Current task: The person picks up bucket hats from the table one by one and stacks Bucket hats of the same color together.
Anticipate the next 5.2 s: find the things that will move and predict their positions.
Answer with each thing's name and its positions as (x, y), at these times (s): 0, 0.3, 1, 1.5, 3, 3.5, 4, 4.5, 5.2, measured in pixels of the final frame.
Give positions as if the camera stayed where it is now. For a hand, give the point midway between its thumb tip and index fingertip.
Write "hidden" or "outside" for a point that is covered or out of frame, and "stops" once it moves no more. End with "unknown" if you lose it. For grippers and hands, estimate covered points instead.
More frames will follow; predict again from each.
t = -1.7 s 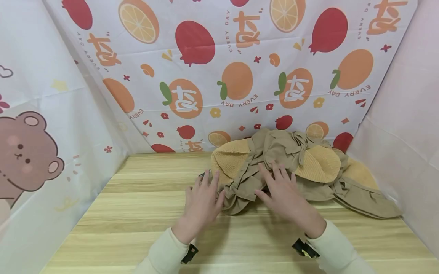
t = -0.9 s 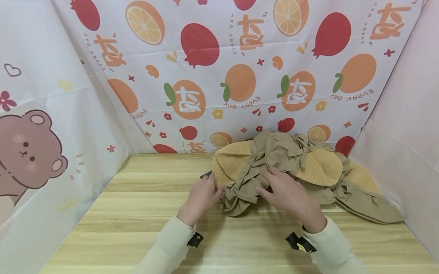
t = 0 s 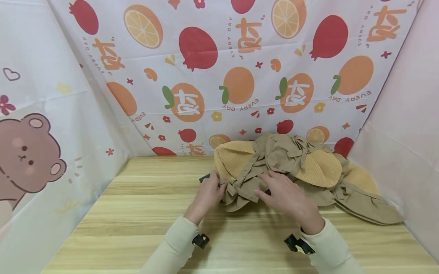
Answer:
khaki bucket hat with straw crown: (240, 172) (239, 166) (226, 157) (214, 153) (195, 168) (189, 174) (184, 185) (182, 198) (184, 207)
left hand: (213, 181) (208, 173) (184, 162) (163, 155) (140, 158) (132, 162) (129, 174) (130, 190) (131, 200)
right hand: (245, 184) (246, 184) (251, 172) (252, 161) (235, 162) (227, 177) (225, 189) (220, 196) (221, 201)

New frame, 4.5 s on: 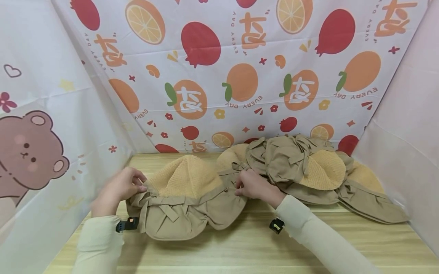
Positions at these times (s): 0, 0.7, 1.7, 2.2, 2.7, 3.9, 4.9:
khaki bucket hat with straw crown: (185, 196) (187, 204) (188, 206) (188, 206) (189, 206) (196, 207) (196, 207)
left hand: (133, 187) (134, 197) (136, 200) (136, 201) (141, 191) (174, 184) (179, 186)
right hand: (223, 194) (223, 199) (225, 202) (226, 203) (225, 201) (278, 175) (290, 158)

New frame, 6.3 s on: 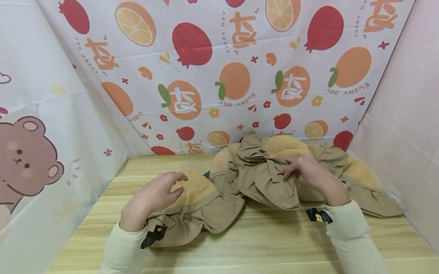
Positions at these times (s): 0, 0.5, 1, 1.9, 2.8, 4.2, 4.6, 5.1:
khaki bucket hat with straw crown: (276, 167) (274, 172) (272, 171) (273, 166) (267, 172) (247, 185) (240, 187) (231, 175)
left hand: (174, 187) (173, 189) (173, 185) (174, 192) (172, 183) (183, 181) (182, 193) (170, 187)
right hand: (282, 174) (278, 175) (289, 193) (283, 176) (282, 176) (279, 175) (271, 176) (263, 166)

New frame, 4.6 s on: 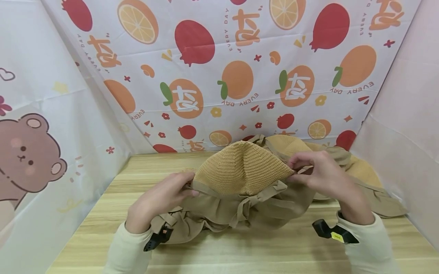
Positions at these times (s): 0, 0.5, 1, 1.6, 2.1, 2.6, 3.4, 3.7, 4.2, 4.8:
khaki bucket hat with straw crown: (245, 188) (236, 176) (224, 173) (222, 174) (210, 175) (189, 184) (186, 194) stops
left hand: (185, 194) (173, 188) (166, 181) (164, 179) (156, 173) (135, 175) (130, 184) (128, 187) (130, 189) (134, 186)
right hand: (276, 177) (268, 166) (256, 160) (253, 161) (237, 157) (216, 161) (208, 176) (206, 175) stops

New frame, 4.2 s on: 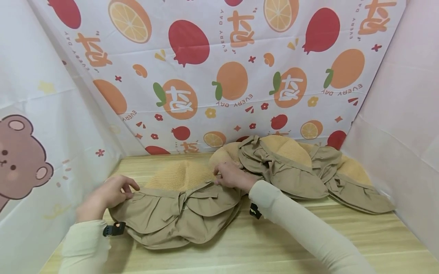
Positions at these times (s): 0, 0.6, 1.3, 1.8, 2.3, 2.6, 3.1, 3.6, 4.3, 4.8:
khaki bucket hat with straw crown: (181, 199) (182, 199) (186, 200) (186, 201) (186, 201) (186, 201) (190, 197) stops
left hand: (122, 193) (127, 190) (161, 192) (161, 194) (161, 194) (163, 190) (169, 185) (191, 191) (208, 207) (207, 207)
right hand: (202, 179) (199, 178) (187, 195) (187, 197) (187, 196) (186, 194) (228, 163) (277, 154) (296, 158) (298, 164)

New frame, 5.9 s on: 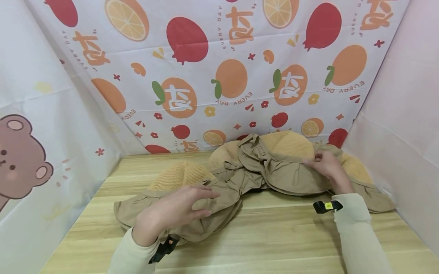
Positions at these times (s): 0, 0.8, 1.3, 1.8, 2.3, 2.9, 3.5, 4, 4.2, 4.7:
khaki bucket hat with straw crown: (284, 161) (285, 152) (277, 151) (260, 165) (243, 178) (230, 189) (224, 191) (216, 191) (207, 188) (183, 182)
left hand: (203, 206) (202, 205) (197, 198) (179, 178) (181, 174) (177, 185) (167, 190) (161, 188) (154, 184) (129, 172)
right hand: (297, 163) (299, 143) (298, 141) (285, 153) (273, 162) (262, 169) (259, 175) (250, 174) (242, 172) (219, 170)

